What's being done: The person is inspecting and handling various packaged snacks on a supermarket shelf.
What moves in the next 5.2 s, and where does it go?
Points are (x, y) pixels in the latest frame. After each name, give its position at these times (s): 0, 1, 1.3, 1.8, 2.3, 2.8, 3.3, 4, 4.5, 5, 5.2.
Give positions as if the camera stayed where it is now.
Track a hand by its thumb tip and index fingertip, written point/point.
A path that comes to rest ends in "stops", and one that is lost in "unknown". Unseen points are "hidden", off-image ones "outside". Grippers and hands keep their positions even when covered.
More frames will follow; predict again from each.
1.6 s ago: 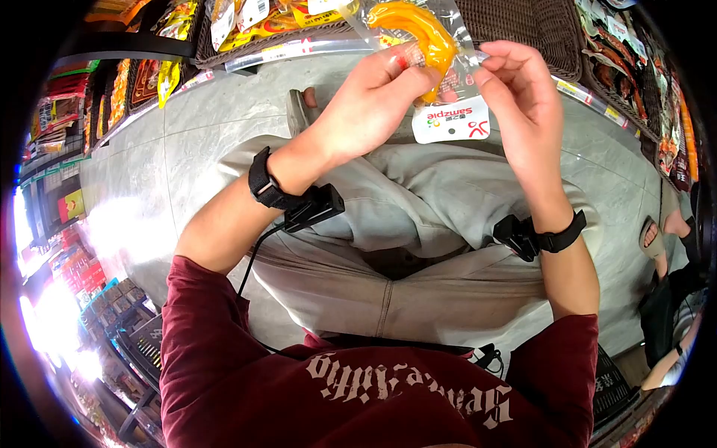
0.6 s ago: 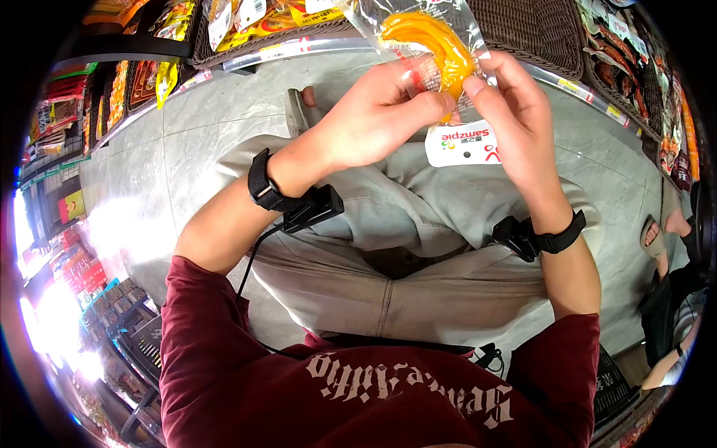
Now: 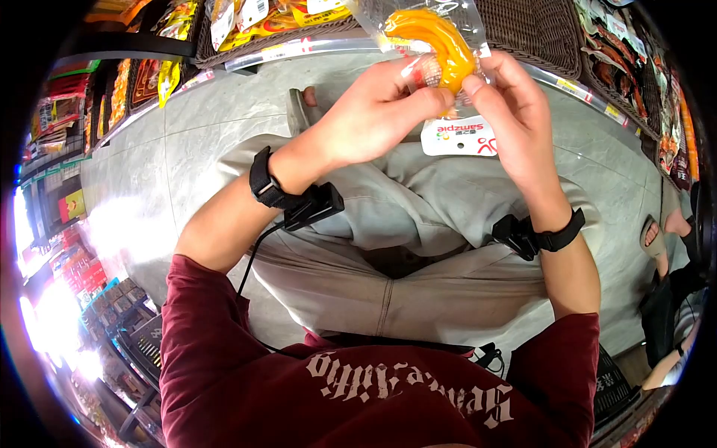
clear packet with yellow chicken foot: (443, 54) (442, 58) (442, 58) (445, 56) (450, 62) (454, 70) (454, 72) (464, 68) stops
left hand: (445, 99)/(451, 102) (437, 93)/(453, 97) (435, 94)/(454, 97) (442, 96)/(457, 98) (444, 89)/(453, 105) (445, 108)/(449, 116) (443, 109)/(447, 115) (450, 105)/(459, 103) (450, 78)/(452, 71) (449, 79)/(452, 71) (443, 75)/(449, 75)
right hand: (466, 84)/(464, 68) (462, 89)/(459, 70) (463, 89)/(461, 71) (462, 89)/(461, 68) (467, 89)/(462, 70) (471, 88)/(462, 78) (468, 93)/(465, 85) (472, 86)/(468, 69) (467, 89)/(469, 76) stops

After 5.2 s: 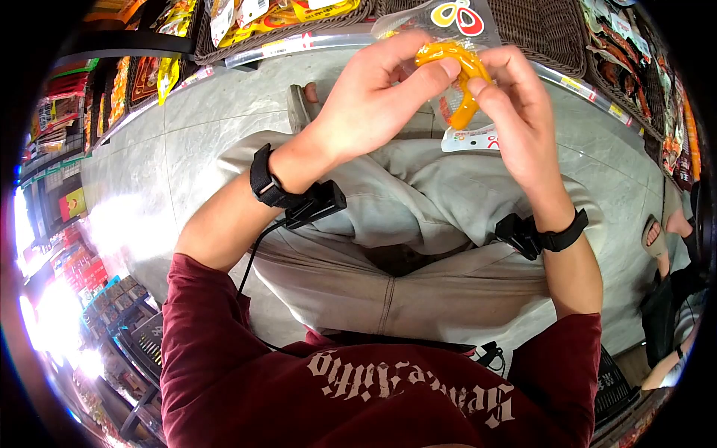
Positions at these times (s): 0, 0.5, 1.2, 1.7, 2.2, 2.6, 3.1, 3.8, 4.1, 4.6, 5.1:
clear packet with yellow chicken foot: (465, 67) (464, 68) (446, 54) (435, 49) (438, 47) (449, 49) (462, 82) (464, 90) (463, 91) (472, 86) (488, 72)
left hand: (446, 72)/(453, 72) (450, 71)/(452, 75) (414, 34)/(429, 50) (398, 35)/(416, 37) (397, 35)/(416, 40) (401, 36)/(421, 46) (431, 60)/(446, 70) (447, 72)/(443, 88) (452, 75)/(443, 86) (452, 84)/(448, 86) (460, 103)/(450, 96)
right hand: (469, 85)/(469, 76) (473, 84)/(468, 73) (462, 85)/(461, 60) (445, 102)/(456, 63) (446, 97)/(456, 60) (452, 91)/(462, 57) (470, 78)/(466, 64) (479, 77)/(472, 57) (475, 79)/(466, 62) (486, 74)/(479, 61) (510, 58)/(495, 45)

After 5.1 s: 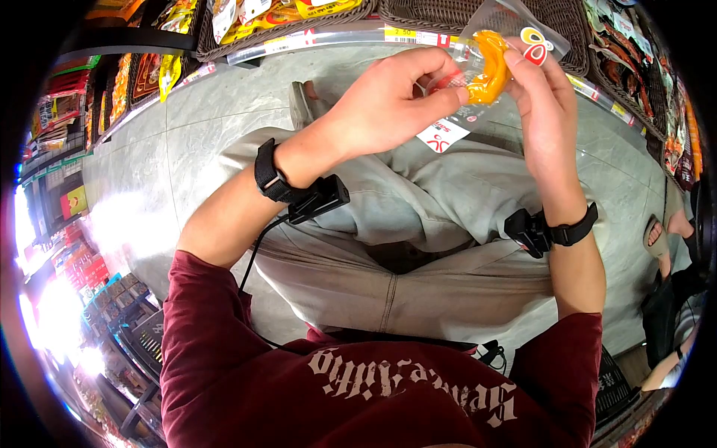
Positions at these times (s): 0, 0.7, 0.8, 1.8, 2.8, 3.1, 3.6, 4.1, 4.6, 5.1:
clear packet with yellow chicken foot: (491, 69) (484, 44) (492, 45) outside outside stops
clear packet with yellow chicken foot: hidden hidden hidden outside outside outside (523, 24) (568, 118) (475, 32) (431, 37)
left hand: (463, 100)/(453, 93) (443, 56)/(449, 54) (439, 53)/(447, 50) outside outside outside (391, 19)/outside (454, 155)/(459, 147) (435, 75)/(439, 73) (429, 70)/(443, 48)
right hand: (512, 55)/(498, 43) (494, 64)/(482, 40) (504, 61)/(490, 37) (481, 86)/(469, 90) outside outside unknown

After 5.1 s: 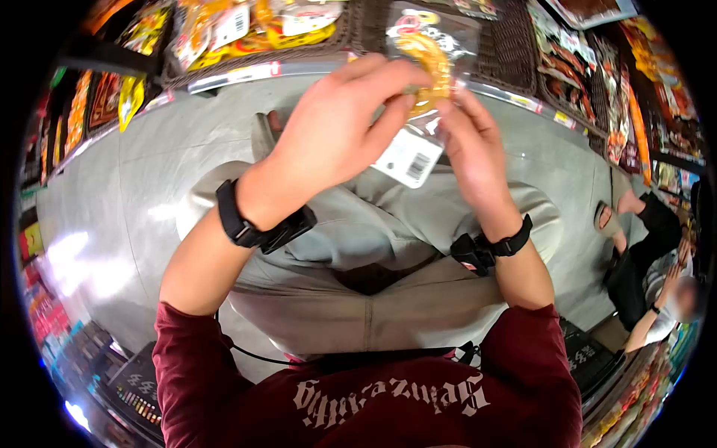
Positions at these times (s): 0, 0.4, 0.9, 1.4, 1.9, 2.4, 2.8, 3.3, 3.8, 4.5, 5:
clear packet with yellow chicken foot: (428, 81) (442, 100) (445, 101) (430, 83) (450, 101) (435, 73) (432, 72) (436, 89) (450, 79) (452, 68) (444, 62)
left hand: (405, 103)/(419, 82) (408, 103)/(411, 91) (417, 128)/(429, 91) (403, 89)/(406, 52) (417, 115)/(415, 119) (404, 91)/(414, 94) (406, 88)/(417, 92) (409, 101)/(408, 78) (425, 112)/(430, 103) (414, 111)/(417, 94) (415, 107)/(410, 95)
right hand: (439, 107)/(432, 84) (435, 141)/(426, 97) (453, 114)/(456, 85) (434, 118)/(430, 116) (435, 128)/(435, 125) (437, 121)/(452, 111) (432, 120)/(440, 111) (414, 146)/(433, 113) (423, 131)/(433, 113) (446, 112)/(456, 98) (441, 115)/(448, 98)

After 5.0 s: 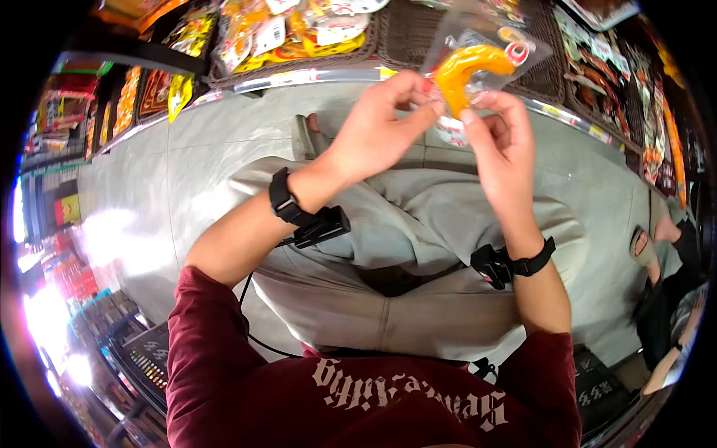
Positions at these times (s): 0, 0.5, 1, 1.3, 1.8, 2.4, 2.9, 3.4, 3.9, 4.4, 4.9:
clear packet with yellow chicken foot: (465, 69) (403, 23) (344, 11) (344, 11) (344, 11) (344, 11) hidden hidden hidden hidden hidden
clear packet with yellow chicken foot: hidden hidden outside outside outside (427, 59) (407, 77) (476, 85) (464, 102) (476, 93) (462, 101)
left hand: (435, 112)/(431, 102) (401, 61)/(398, 43) (333, 23)/(334, 13) (430, 85)/(431, 72) (424, 59)/(418, 49) (416, 105)/(380, 35) (404, 94)/(406, 20) (445, 97)/(453, 127) (455, 108)/(434, 142) (458, 134)/(441, 89) (440, 142)/(436, 96)
right hand: (461, 120)/(468, 104) (459, 119)/(454, 104) (463, 121)/(460, 110) (498, 35)/(494, 26) (507, 9)/(500, 7) (457, 110)/(448, 131) (442, 146)/(448, 152) (478, 111)/(476, 89) (472, 107)/(475, 105) (491, 101)/(493, 106) (424, 142)/(444, 98)

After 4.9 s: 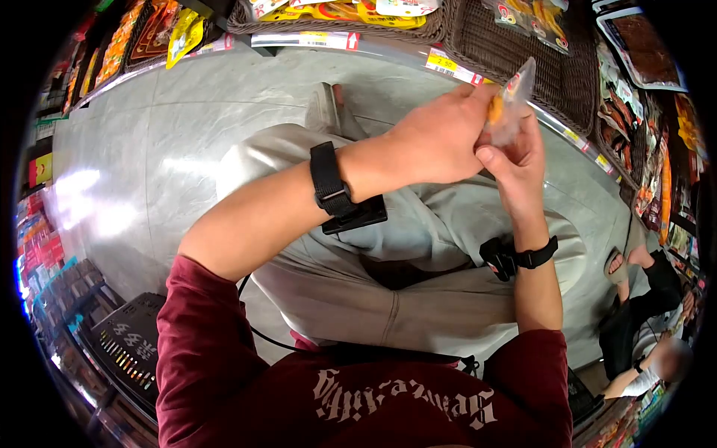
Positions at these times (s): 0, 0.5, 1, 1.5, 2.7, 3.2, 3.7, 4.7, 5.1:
clear packet with yellow chicken foot: (502, 110) (479, 104) (485, 97) (484, 90) (493, 94) (505, 93) (500, 71) outside outside
left hand: (482, 147)/(484, 100) (490, 137)/(467, 134) (492, 135)/(481, 109) (487, 131)/(485, 106) (493, 132)/(482, 110) (507, 139)/(501, 98) (486, 120)/(499, 80) (475, 47)/(469, 21) outside
right hand: (473, 146)/(498, 107) (505, 125)/(512, 101) (502, 123)/(501, 110) (498, 122)/(496, 111) (501, 119)/(500, 107) (529, 123)/(528, 104) (506, 117)/(514, 106) (510, 50)/(512, 35) outside

